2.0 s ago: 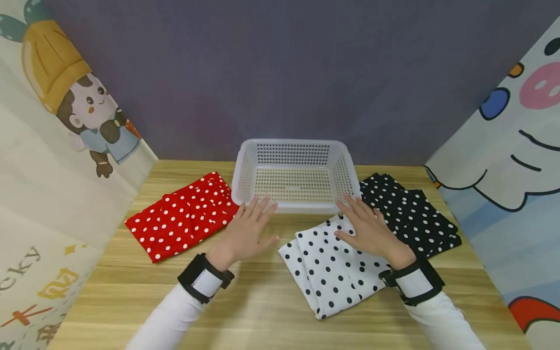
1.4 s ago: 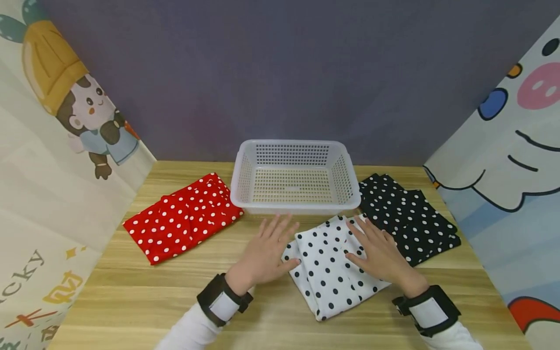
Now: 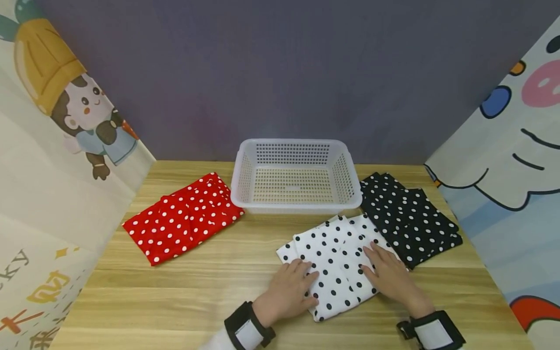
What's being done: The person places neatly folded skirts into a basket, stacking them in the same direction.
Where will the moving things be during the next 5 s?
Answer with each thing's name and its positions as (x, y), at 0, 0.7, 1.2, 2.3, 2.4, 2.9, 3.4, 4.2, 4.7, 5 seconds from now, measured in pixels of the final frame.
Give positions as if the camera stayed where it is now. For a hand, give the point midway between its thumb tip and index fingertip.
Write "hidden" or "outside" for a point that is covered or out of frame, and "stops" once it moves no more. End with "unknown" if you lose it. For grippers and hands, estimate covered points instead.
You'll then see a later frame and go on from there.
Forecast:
white skirt with black polka dots: (335, 265) (317, 265) (306, 263) (296, 256) (296, 256) (297, 257) (296, 256) (295, 256) stops
left hand: (320, 289) (295, 283) (278, 277) (258, 263) (257, 261) (253, 245) (252, 248) (253, 250) (250, 252) (250, 253)
right hand: (368, 259) (356, 265) (348, 267) (336, 261) (340, 256) (347, 246) (346, 247) (345, 246) (344, 252) (347, 251)

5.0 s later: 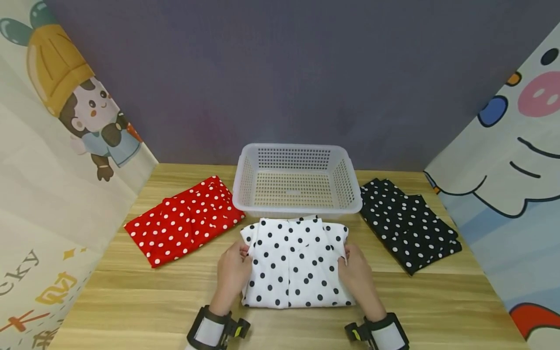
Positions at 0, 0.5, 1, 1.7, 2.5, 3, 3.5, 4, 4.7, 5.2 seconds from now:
white skirt with black polka dots: (295, 263) (297, 264) (300, 243) (300, 217) (302, 191) (301, 179) (299, 174) (299, 176) (298, 181) (298, 185)
left hand: (250, 256) (250, 258) (252, 237) (254, 209) (256, 182) (258, 170) (260, 165) (261, 169) (262, 172) (263, 175)
right hand: (347, 255) (352, 257) (356, 238) (351, 211) (351, 182) (349, 171) (347, 163) (341, 168) (336, 171) (333, 180)

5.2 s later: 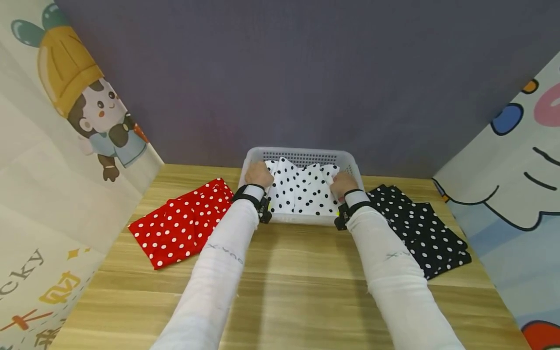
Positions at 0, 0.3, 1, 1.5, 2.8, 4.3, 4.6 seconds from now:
left hand: (268, 178) (268, 179) (274, 182) (280, 183) (273, 233) (196, 232) (195, 236)
right hand: (338, 185) (337, 188) (336, 186) (338, 184) (344, 236) (323, 259) (322, 261)

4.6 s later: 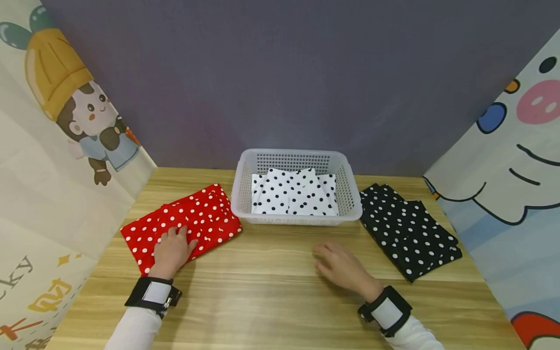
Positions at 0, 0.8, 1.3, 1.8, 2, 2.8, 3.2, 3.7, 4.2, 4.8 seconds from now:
red skirt with white polka dots: (181, 228) (184, 246) (188, 261) (197, 271) (203, 273) (239, 273) (253, 272) (275, 272) (289, 272) (296, 272)
left hand: (190, 239) (184, 261) (187, 278) (198, 285) (205, 287) (239, 286) (252, 284) (245, 280) (256, 280) (264, 279)
right hand: (317, 260) (312, 261) (298, 264) (277, 276) (271, 279) (276, 284) (290, 283) (313, 282) (328, 283) (335, 277)

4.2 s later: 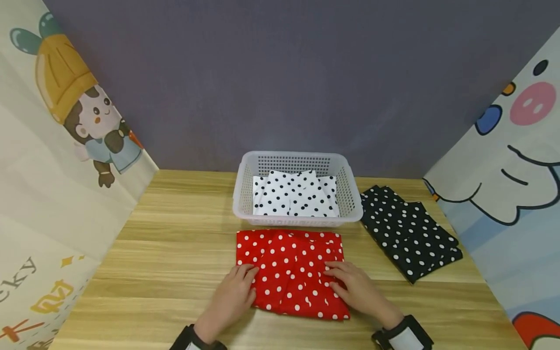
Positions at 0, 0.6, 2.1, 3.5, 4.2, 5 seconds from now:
red skirt with white polka dots: (291, 272) (297, 273) (299, 273) (302, 276) (304, 263) (302, 234)
left hand: (257, 281) (265, 280) (258, 264) (261, 270) (262, 261) (261, 232)
right hand: (330, 283) (337, 278) (347, 264) (350, 270) (355, 259) (352, 227)

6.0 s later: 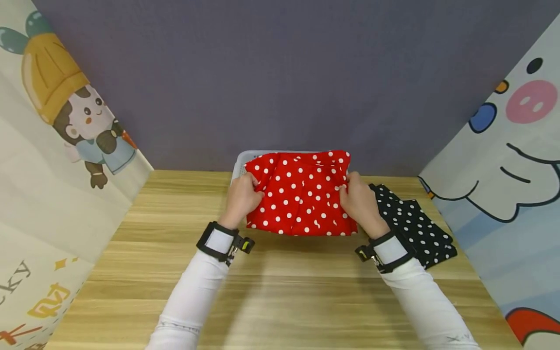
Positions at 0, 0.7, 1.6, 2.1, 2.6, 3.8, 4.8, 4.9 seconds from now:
red skirt with white polka dots: (300, 193) (298, 177) (295, 183) (294, 187) (294, 191) stops
left hand: (260, 189) (259, 175) (265, 176) (265, 180) (264, 182) (266, 188) (265, 229) (265, 231)
right hand: (348, 185) (343, 166) (331, 173) (330, 176) (327, 180) (326, 191) (351, 226) (355, 227)

